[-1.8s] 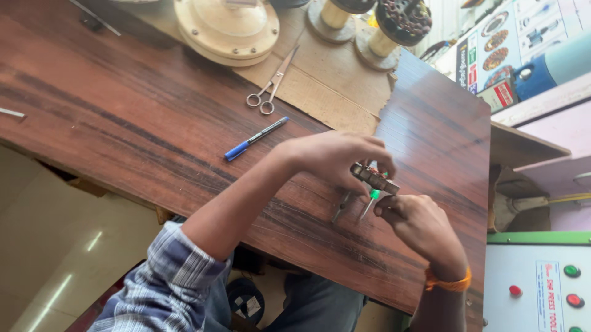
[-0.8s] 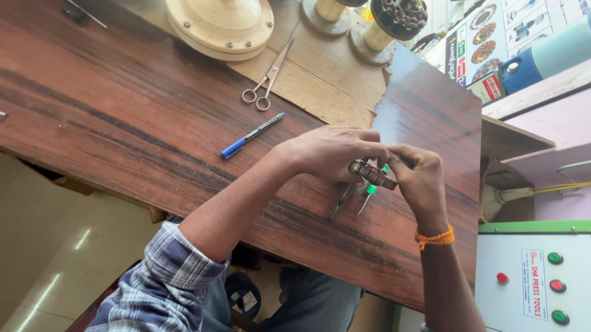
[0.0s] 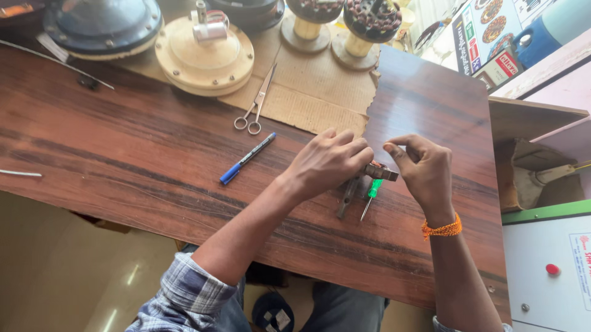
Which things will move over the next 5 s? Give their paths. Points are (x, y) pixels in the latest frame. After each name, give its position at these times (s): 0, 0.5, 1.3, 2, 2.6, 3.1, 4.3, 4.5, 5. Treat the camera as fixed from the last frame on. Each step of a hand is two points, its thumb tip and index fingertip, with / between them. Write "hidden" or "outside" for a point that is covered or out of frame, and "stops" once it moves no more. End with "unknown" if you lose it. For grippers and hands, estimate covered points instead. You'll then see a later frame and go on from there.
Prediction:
metal fan stator with copper windings: (377, 171) (368, 168) (360, 168) (371, 171) (377, 171) stops
left hand: (360, 165)/(361, 156) (365, 149)/(373, 117) (366, 148)/(371, 148) (367, 181)/(377, 161) (369, 182)/(381, 158) (371, 189)/(372, 149) (369, 184)/(384, 158) (372, 179)/(385, 157) (369, 178)/(383, 161)
right hand: (388, 144)/(390, 143) (384, 159)/(382, 153) (372, 177)/(374, 172) (398, 188)/(391, 184) (394, 149)/(393, 148) (391, 154)/(394, 150) (364, 200)/(357, 201) (374, 200)/(374, 198) (407, 175)/(406, 171)

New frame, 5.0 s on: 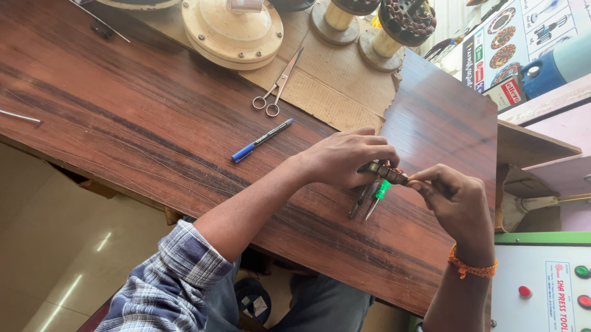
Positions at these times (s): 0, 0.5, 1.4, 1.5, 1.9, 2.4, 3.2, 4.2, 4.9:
left hand: (376, 180)/(393, 165) (384, 180)/(394, 164) (380, 181)/(383, 158) (380, 180)/(383, 158) (376, 180)/(397, 149) (385, 147)/(390, 161) (383, 179)/(391, 162) (386, 179)/(391, 161) (384, 177)/(391, 154)
right hand: (414, 183)/(413, 178) (411, 166)/(413, 167) (406, 164)/(407, 163) (408, 166)/(409, 165) (414, 165)/(412, 163) (391, 171)/(396, 167) (399, 200)/(393, 194) (415, 163)/(415, 163) (413, 156)/(413, 156)

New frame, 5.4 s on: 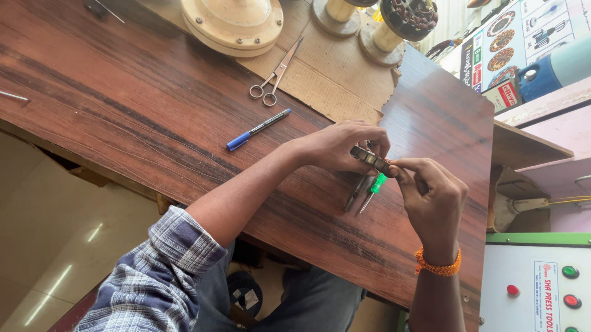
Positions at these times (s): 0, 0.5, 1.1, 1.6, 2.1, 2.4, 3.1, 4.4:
metal fan stator with copper windings: (374, 161) (375, 159) (377, 159) (377, 158) (382, 163) (386, 167) (391, 168) (387, 165)
right hand: (395, 169)/(397, 160) (391, 178)/(391, 170) (390, 178)/(390, 170) (392, 180)/(391, 171) (383, 192)/(379, 186) (402, 195)/(397, 189) (410, 156)/(411, 158) (406, 183)/(408, 193)

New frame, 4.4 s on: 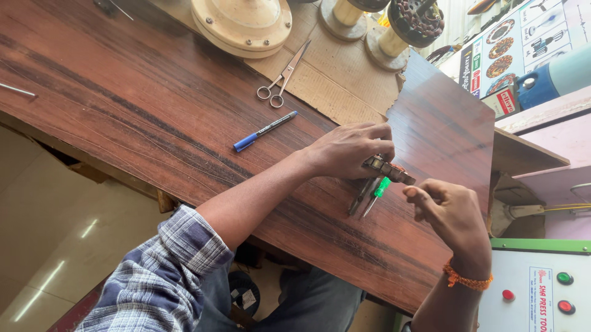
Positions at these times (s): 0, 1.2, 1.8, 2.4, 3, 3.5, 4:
right hand: (408, 187)/(410, 198) (378, 192)/(370, 186) (369, 218)/(361, 220) (434, 166)/(426, 167) (425, 148)/(418, 151) (416, 165)/(413, 163) (392, 175)/(393, 168)

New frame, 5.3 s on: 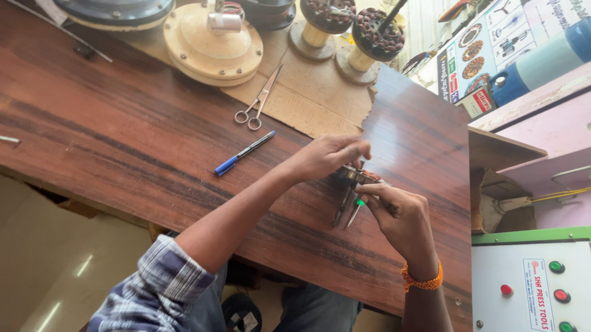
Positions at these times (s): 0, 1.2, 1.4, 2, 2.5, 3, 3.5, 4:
metal fan stator with copper windings: (356, 175) (363, 183) (364, 185) (372, 187) (374, 187) (376, 190) (368, 184) (357, 180)
left hand: (365, 150)/(366, 158) (360, 206)/(372, 179) (359, 206)/(368, 182) (367, 197)/(374, 175) (366, 196)/(376, 177) (361, 195)/(386, 175) (358, 193)/(358, 169) (366, 160)/(370, 149)
right hand: (363, 199)/(357, 188) (388, 222)/(380, 218) (381, 224)/(375, 220) (385, 183)/(386, 180) (392, 181)/(394, 178) (386, 162)/(386, 162) (387, 173)/(387, 174) (378, 174)/(376, 172)

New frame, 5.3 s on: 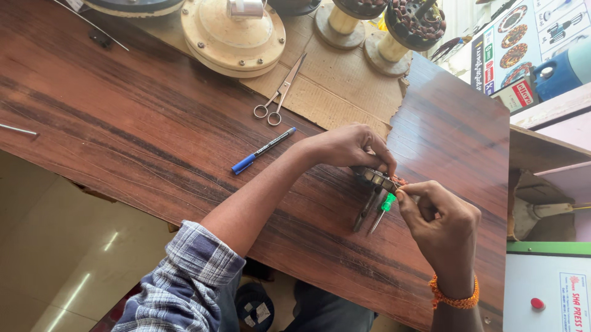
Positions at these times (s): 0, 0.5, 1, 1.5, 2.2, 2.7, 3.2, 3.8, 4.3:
metal fan stator with copper windings: (380, 180) (397, 187) (399, 191) (397, 190) (396, 185) (392, 184) (390, 181) (392, 182) (387, 183)
left hand: (383, 173)/(393, 173) (389, 186)/(403, 168) (387, 198)/(401, 178) (390, 199)/(403, 179) (389, 193)/(405, 175) (392, 193)/(392, 175) (373, 200)/(421, 162) (400, 160)/(412, 165) (396, 143)/(406, 165)
right hand: (398, 192)/(402, 189) (385, 218)/(379, 213) (409, 208)/(410, 201) (421, 196)/(426, 192) (414, 169)/(419, 171) (416, 197)/(406, 189) (383, 209)/(378, 198) (371, 206)/(370, 220) (362, 216)/(369, 228)

